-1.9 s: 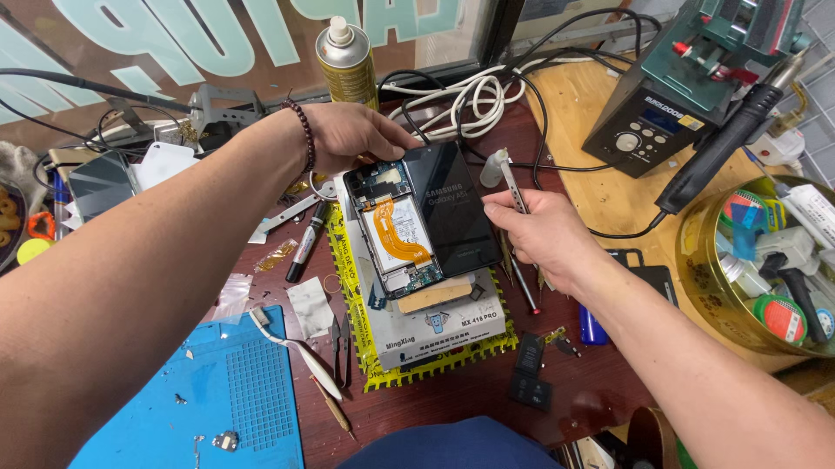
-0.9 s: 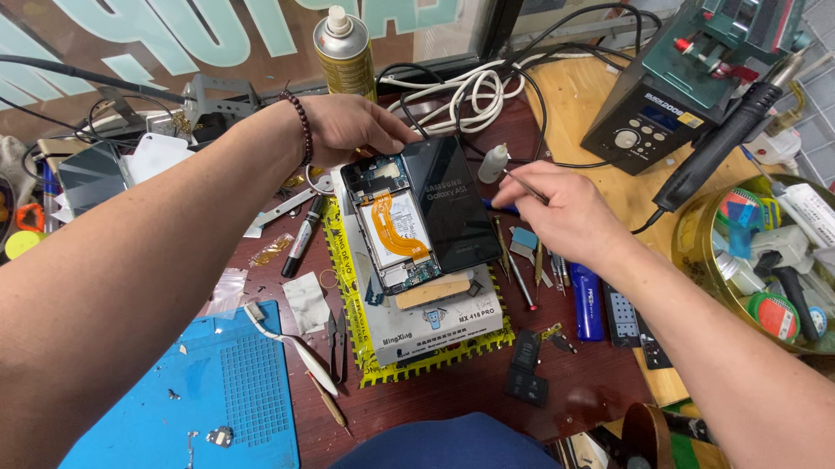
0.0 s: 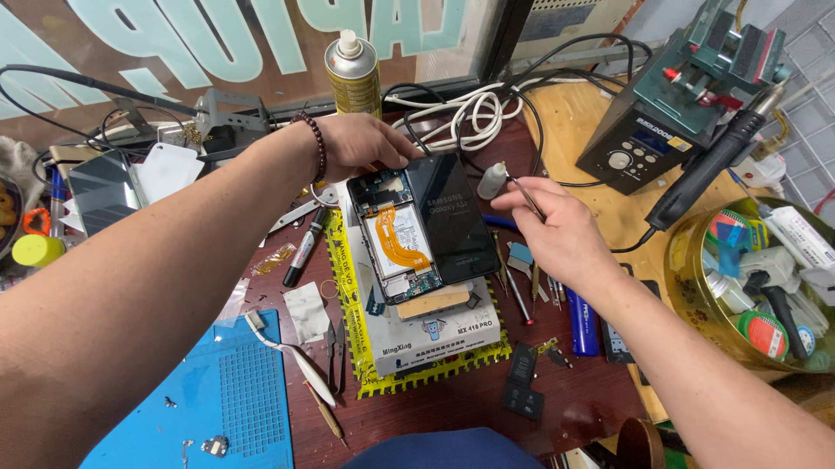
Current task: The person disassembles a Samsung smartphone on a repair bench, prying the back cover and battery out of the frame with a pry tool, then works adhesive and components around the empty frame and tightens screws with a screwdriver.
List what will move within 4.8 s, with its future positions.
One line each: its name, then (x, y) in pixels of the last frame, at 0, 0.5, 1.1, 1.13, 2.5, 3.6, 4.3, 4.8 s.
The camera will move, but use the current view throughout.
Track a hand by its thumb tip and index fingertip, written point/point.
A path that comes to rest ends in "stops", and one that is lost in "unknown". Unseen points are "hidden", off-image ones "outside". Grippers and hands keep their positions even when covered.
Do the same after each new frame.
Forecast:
metal tweezers: (528, 201) (478, 169) (536, 228) (535, 227) (515, 227) (502, 215) stops
right hand: (517, 211)/(498, 202) (478, 184)/(463, 174) (521, 242)/(499, 236) (518, 241)/(498, 236) (498, 245)/(492, 234) (477, 236)/(487, 219) stops

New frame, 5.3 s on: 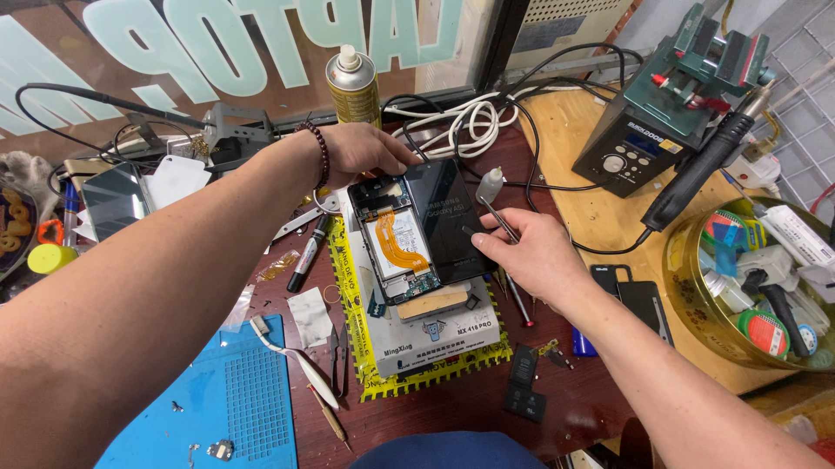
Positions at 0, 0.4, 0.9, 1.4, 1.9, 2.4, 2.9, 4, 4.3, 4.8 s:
metal tweezers: (500, 220) (501, 220) (500, 220) (450, 163) (471, 229) (452, 237) (546, 233) (526, 233) stops
right hand: (476, 241)/(485, 225) (476, 240)/(486, 224) (476, 240)/(485, 226) (476, 172)/(439, 156) (495, 231)/(452, 213) (477, 229)/(431, 216) (542, 240)/(519, 225) (495, 247)/(483, 244) stops

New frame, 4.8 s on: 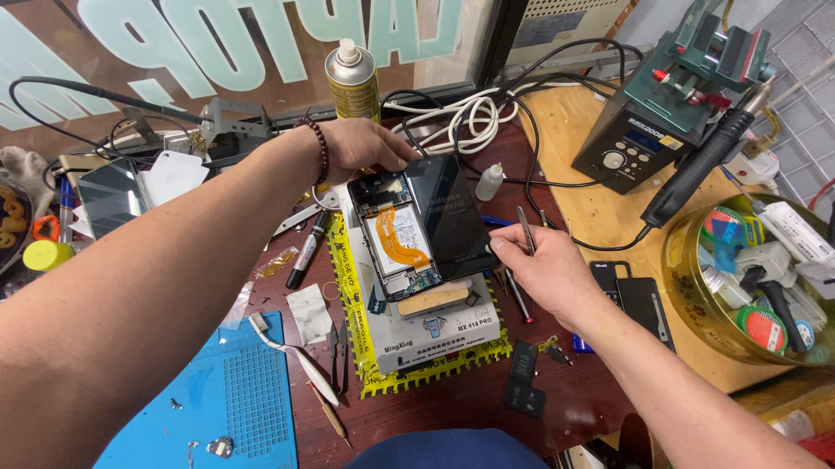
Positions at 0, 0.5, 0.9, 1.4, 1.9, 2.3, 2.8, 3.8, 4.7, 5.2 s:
opened phone with orange flex cable: (394, 234) (395, 234) (395, 233) (396, 233) (396, 233) (387, 243) (385, 251) (389, 248) stops
black Samsung phone with open back: (451, 218) (452, 217) (452, 216) (451, 215) (450, 217) (447, 223) (443, 230) (442, 217) (451, 188) (447, 172)
metal tweezers: (526, 231) (524, 230) (521, 228) (526, 225) (527, 229) (524, 240) (501, 250) (459, 241) (400, 241) (403, 204)
left hand: (402, 168)/(420, 161) (403, 168)/(421, 162) (412, 159)/(423, 158) (352, 220)/(345, 213) (354, 174)/(345, 170) (406, 169)/(408, 161) (406, 176)/(409, 169) (410, 175)/(412, 170) (420, 173)/(422, 166) (413, 174)/(418, 168)
right hand: (495, 244)/(483, 243) (496, 239)/(484, 245) (494, 235)/(488, 246) (500, 232)/(499, 249) (496, 248)/(489, 243) (491, 259)/(485, 253) (478, 248)/(478, 214) (451, 241)/(443, 217) (417, 243)/(399, 212) (394, 214)/(399, 203)

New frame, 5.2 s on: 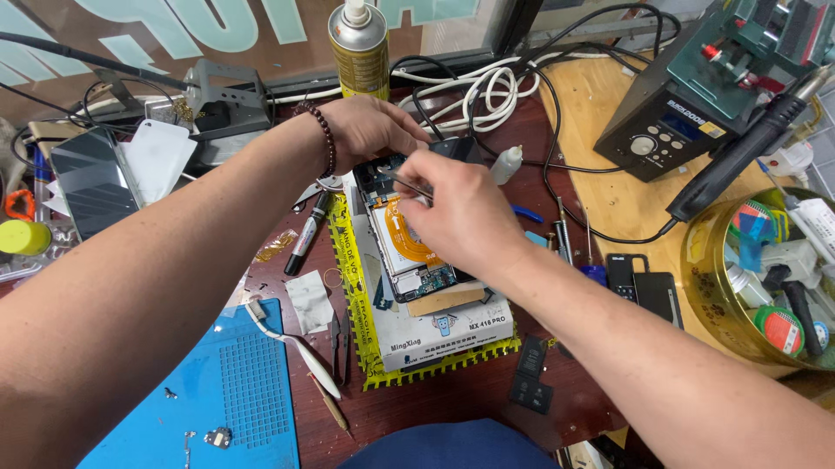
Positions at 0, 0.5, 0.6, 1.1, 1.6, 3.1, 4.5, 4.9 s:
opened phone with orange flex cable: (398, 232) (397, 240) (399, 238) (416, 215) (415, 212) (435, 285) stops
black Samsung phone with open back: (458, 150) (483, 181) (486, 179) (471, 200) (479, 169) (465, 187) (505, 148) (523, 154)
metal tweezers: (412, 188) (377, 177) (379, 173) (469, 157) (450, 232) (536, 177) hidden hidden
left hand: (421, 151)/(427, 144) (431, 145)/(435, 137) (431, 142)/(436, 138) (437, 137)/(441, 130) (440, 133)/(444, 126) (411, 114)/(404, 106) (319, 102)/(424, 107) (345, 115)/(443, 146)
right hand: (403, 198)/(408, 185) (391, 189)/(390, 168) (396, 190)/(394, 174) (461, 199)/(470, 180) (467, 252)/(490, 244) (499, 197)/(505, 196) (506, 192)/(477, 195) (513, 193)/(470, 196)

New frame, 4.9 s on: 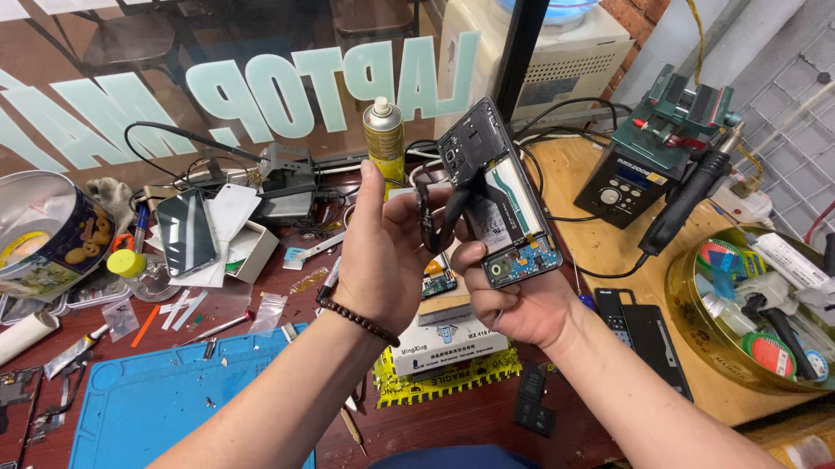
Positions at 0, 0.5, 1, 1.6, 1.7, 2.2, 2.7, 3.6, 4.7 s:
black Samsung phone with open back: (498, 193) (486, 193) (388, 213) (379, 225) (382, 226) (389, 229) (392, 225) stops
left hand: (369, 167)/(438, 189) (372, 171)/(415, 198) (354, 216)/(364, 211) (347, 212)/(359, 216) (351, 210)/(364, 213) (361, 213)/(374, 212) (368, 210)/(375, 209) (370, 206)/(376, 208) (374, 205)/(381, 205)
right hand: (497, 227)/(462, 228) (483, 226)/(445, 226) (417, 238)/(407, 246) (444, 238)/(437, 235) (446, 240)/(438, 236) (446, 249)/(438, 237) (447, 250)/(442, 237) (451, 251)/(445, 238) (451, 257)/(445, 245)

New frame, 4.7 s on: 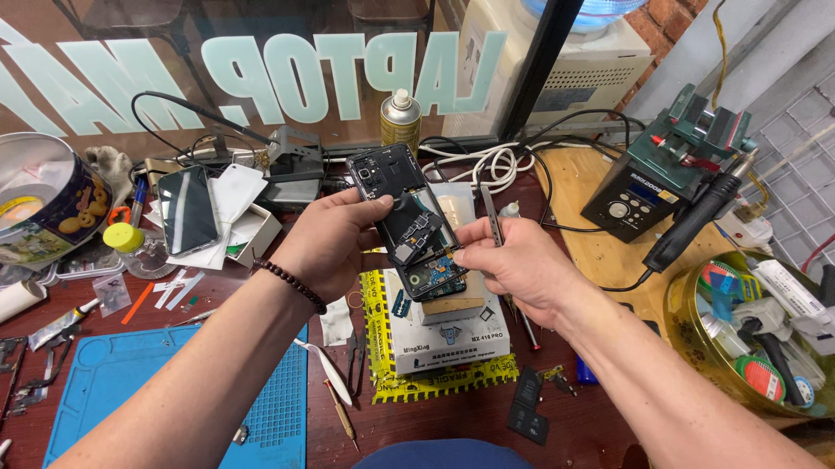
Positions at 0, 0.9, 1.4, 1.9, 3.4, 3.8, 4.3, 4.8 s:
black Samsung phone with open back: (407, 219) (412, 223) (409, 215) (404, 204) (410, 192) (410, 195) (412, 193) (426, 189)
metal tweezers: (492, 216) (457, 210) (468, 202) (483, 211) (482, 200) (489, 202) (479, 199) (484, 210)
left hand: (386, 200)/(392, 200) (390, 209)/(413, 204) (389, 209)/(411, 211) (394, 210)/(405, 190) (411, 242)/(429, 224) (409, 250)/(425, 228) (415, 249)/(431, 231) (418, 252)/(432, 247)
right hand: (458, 258)/(452, 246) (435, 247)/(441, 223) (443, 240)/(452, 228) (439, 237)/(441, 210) (457, 220)/(462, 238) (459, 233)/(457, 236) (461, 226)/(457, 233) (465, 233)/(472, 235)

